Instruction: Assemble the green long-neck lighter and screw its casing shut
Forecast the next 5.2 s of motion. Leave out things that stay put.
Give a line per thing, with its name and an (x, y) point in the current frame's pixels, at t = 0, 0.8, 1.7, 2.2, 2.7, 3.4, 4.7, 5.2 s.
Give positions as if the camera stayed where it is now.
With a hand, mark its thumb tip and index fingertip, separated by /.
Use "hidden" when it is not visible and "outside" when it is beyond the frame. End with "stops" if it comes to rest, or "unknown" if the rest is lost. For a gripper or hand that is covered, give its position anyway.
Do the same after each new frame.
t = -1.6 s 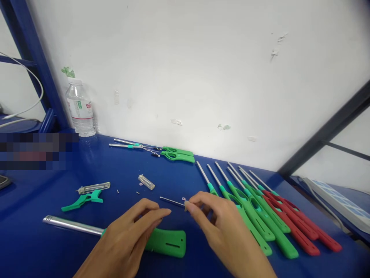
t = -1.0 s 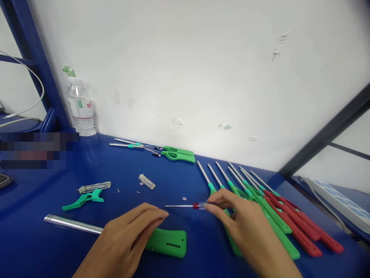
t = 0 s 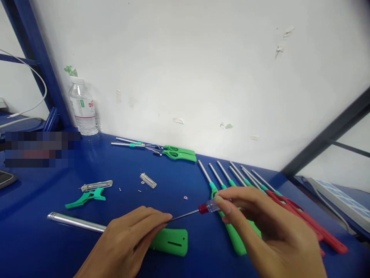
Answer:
small screwdriver with red and clear handle: (200, 210) (202, 208) hidden hidden hidden (203, 222) (194, 211) (194, 213)
left hand: (169, 225)/(176, 219) (160, 223)/(176, 219) (158, 225)/(177, 219) (169, 229)/(182, 220) (184, 229)/(201, 226) (174, 246)/(179, 224) (167, 238)/(174, 219) (170, 239)/(177, 222)

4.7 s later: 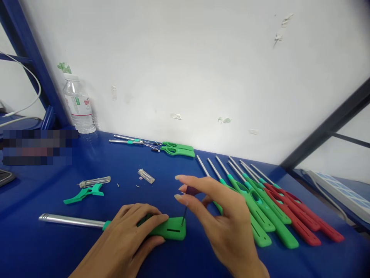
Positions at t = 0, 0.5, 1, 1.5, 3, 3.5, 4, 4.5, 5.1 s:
left hand: (163, 231)/(171, 212) (166, 231)/(173, 215) (174, 228)/(175, 209) (170, 228)/(173, 210) (167, 229)/(173, 213) (164, 233)/(172, 214) (166, 229)/(172, 212) (165, 230)/(172, 212) (161, 231)/(170, 212)
right hand: (180, 193)/(173, 182) (178, 195)/(177, 185) (187, 191)/(179, 177) (192, 188)/(180, 178) (187, 194)/(177, 178) (184, 194)/(178, 183) (186, 195)/(176, 175) (192, 191)/(180, 167) (191, 189)/(181, 181)

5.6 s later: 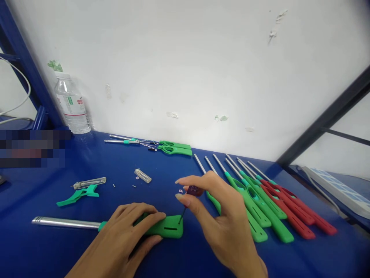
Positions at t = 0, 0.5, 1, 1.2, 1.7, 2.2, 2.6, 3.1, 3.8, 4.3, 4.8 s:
small screwdriver with red and clear handle: (187, 204) (187, 202) (187, 205) (186, 205) (187, 206) (188, 207) (189, 207) (191, 204) (192, 201) (193, 198) (190, 188)
left hand: (161, 230)/(169, 211) (165, 228)/(170, 208) (164, 230)/(171, 211) (170, 225)/(173, 205) (160, 229)/(169, 211) (174, 229)/(175, 207) (173, 227)/(173, 206) (162, 229)/(169, 212) (163, 227)/(168, 207) (159, 231)/(167, 210) (161, 231)/(168, 211)
right hand: (182, 191)/(175, 184) (189, 188)/(176, 177) (182, 193)/(173, 186) (188, 189)/(173, 178) (184, 191)/(180, 194) (180, 194)/(184, 197) (182, 191)/(189, 195) (186, 185)/(191, 188) (189, 180)/(194, 184) (195, 176)/(195, 177) (196, 176)/(189, 178)

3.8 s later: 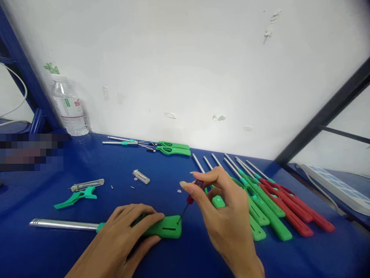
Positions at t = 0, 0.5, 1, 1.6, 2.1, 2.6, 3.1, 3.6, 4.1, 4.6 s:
small screwdriver with red and clear handle: (189, 201) (190, 197) (187, 187) (176, 187) stops
left hand: (161, 228)/(166, 207) (157, 232)/(166, 211) (159, 232)/(166, 211) (157, 231)/(165, 210) (154, 230)/(165, 211) (140, 231)/(165, 214) (137, 236)/(168, 212) (149, 231)/(172, 203) (137, 231)/(166, 212) (141, 227)/(163, 220)
right hand: (186, 180)/(191, 184) (192, 176)/(192, 177) (193, 176)/(186, 178) (186, 194)/(182, 193) (186, 189)/(182, 197) (164, 213)/(162, 214) (163, 247)/(154, 216) (165, 241)/(156, 215) (166, 233)/(156, 214) (169, 224)/(157, 213)

